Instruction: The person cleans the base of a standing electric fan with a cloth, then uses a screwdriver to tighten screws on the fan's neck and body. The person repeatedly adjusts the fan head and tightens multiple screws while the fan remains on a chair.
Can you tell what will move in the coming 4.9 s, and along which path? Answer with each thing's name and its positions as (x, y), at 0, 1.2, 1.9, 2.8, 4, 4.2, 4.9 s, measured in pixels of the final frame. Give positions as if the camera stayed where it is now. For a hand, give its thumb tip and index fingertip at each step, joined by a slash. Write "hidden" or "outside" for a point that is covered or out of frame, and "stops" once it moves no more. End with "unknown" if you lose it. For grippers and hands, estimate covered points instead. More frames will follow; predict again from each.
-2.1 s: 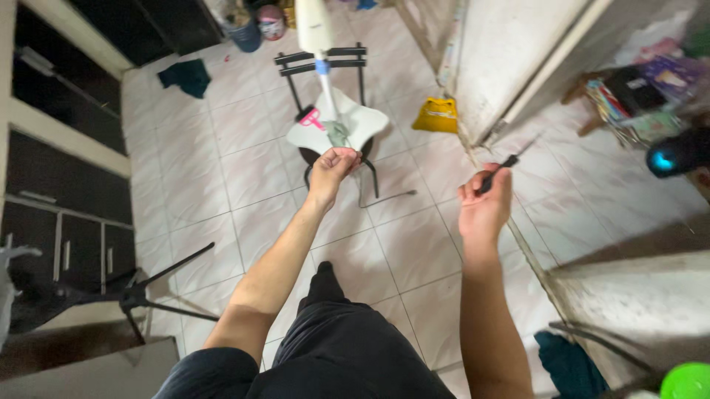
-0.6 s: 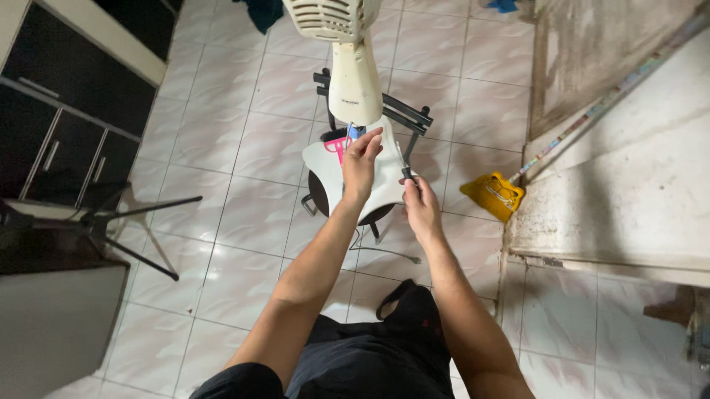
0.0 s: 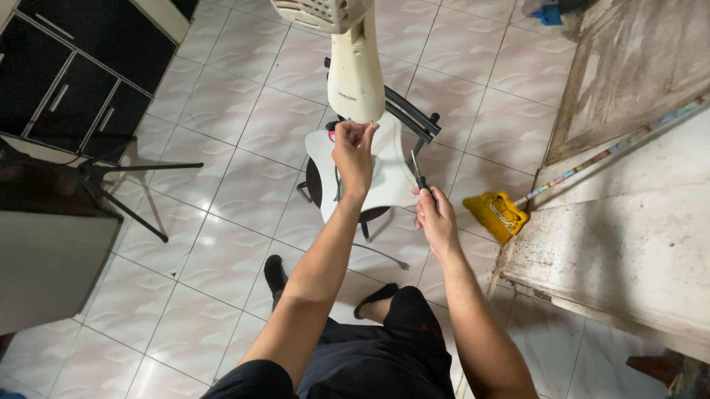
black-handled screwdriver: (419, 177) (362, 134) (381, 140) (375, 135) (380, 120) (381, 128) (374, 131)
cream standing electric fan: (356, 80) (346, 62) (383, 79) (381, 73) (378, 62) stops
left hand: (375, 124)/(360, 128) (347, 101)/(309, 46) (364, 109)/(363, 61) (357, 107)/(352, 59) (348, 100)/(340, 57) (348, 101)/(348, 58) (346, 95)/(355, 55)
right hand: (423, 191)/(413, 195) (361, 148)/(361, 147) (379, 143)/(375, 144) (366, 152)/(374, 150) (374, 133)/(381, 131) (385, 129)/(384, 131) (376, 133)/(370, 137)

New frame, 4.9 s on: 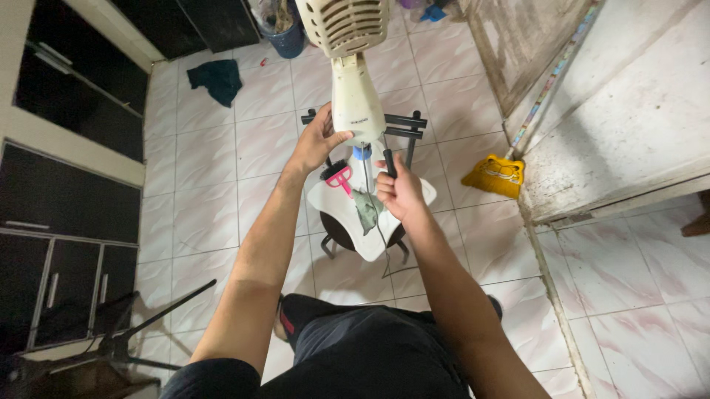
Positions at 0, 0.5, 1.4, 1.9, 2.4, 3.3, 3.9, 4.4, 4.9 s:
right hand: (390, 156)/(386, 162) (392, 155)/(388, 162) (400, 149)/(400, 151) (401, 152)/(391, 160) (400, 159)/(402, 157) (392, 163)/(396, 134) (386, 166)/(390, 145) (390, 163)/(395, 146) (388, 169)/(393, 150)

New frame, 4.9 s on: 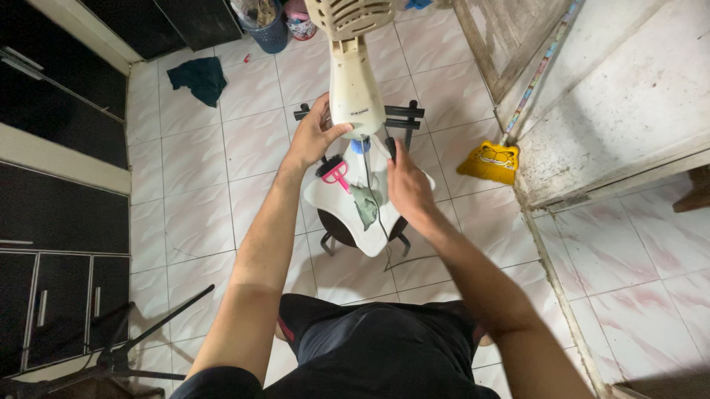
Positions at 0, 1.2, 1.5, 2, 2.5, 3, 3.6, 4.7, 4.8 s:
right hand: (388, 161)/(392, 142) (381, 164)/(383, 153) (383, 167)/(384, 145) (387, 159)/(387, 151) (378, 156)/(384, 141) (401, 146)/(391, 157) (384, 151)/(391, 154) (384, 160)/(394, 157) (383, 150)/(388, 159)

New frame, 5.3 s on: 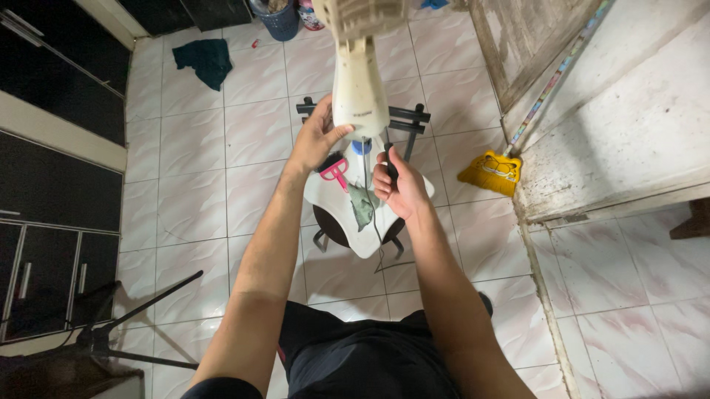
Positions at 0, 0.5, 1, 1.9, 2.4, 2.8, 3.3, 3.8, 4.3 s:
black-handled screwdriver: (388, 150) (388, 159) (384, 104) (400, 142) (524, 282) outside outside outside outside
cream standing electric fan: (359, 98) (355, 93) (367, 77) (366, 82) (358, 59) (380, 103) stops
left hand: (352, 129)/(345, 94) (348, 122)/(342, 84) (371, 74)/(355, 32) (383, 92)/(345, 51) (387, 90)/(355, 41) (451, 271)/(455, 239) outside outside outside
right hand: (393, 148)/(382, 162) (395, 146)/(385, 156) (397, 89)/(388, 98) (413, 139)/(400, 143) (533, 282)/(513, 271) outside outside outside outside

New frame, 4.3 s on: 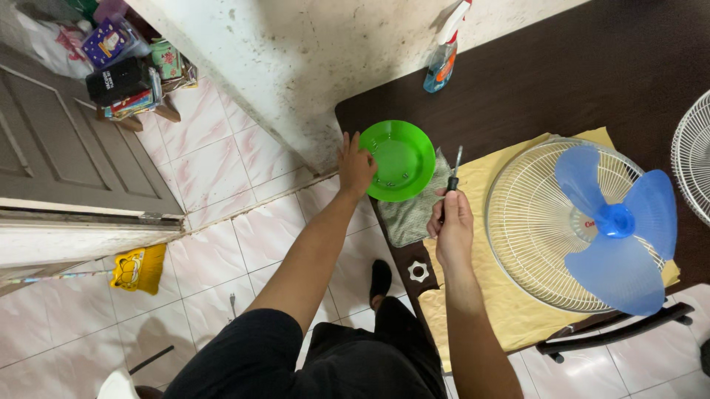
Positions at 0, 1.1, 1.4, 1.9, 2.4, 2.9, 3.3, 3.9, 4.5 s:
black-handled screwdriver: (454, 180) outside outside outside outside outside outside outside outside
cream standing electric fan: (118, 387) (118, 387) (118, 387) (118, 387) (118, 387) (118, 387) (118, 387) (17, 388) (19, 377)
left hand: (372, 160)/(369, 160) outside outside outside outside outside outside outside outside
right hand: (450, 194)/(438, 195) outside outside outside outside outside outside outside outside

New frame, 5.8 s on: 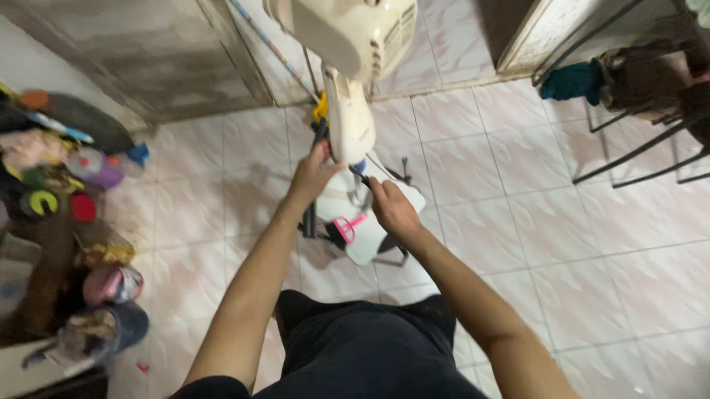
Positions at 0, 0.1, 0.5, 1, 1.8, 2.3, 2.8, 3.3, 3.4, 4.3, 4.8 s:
right hand: (371, 195)/(369, 178) (373, 189)/(374, 176) (381, 189)/(380, 179) (385, 179)/(384, 176) (381, 199)/(381, 181) (382, 191)/(379, 177) (383, 175)/(383, 181) (375, 184)/(375, 179) (379, 183)/(380, 176) (375, 190)/(375, 173) (379, 191)/(376, 169)

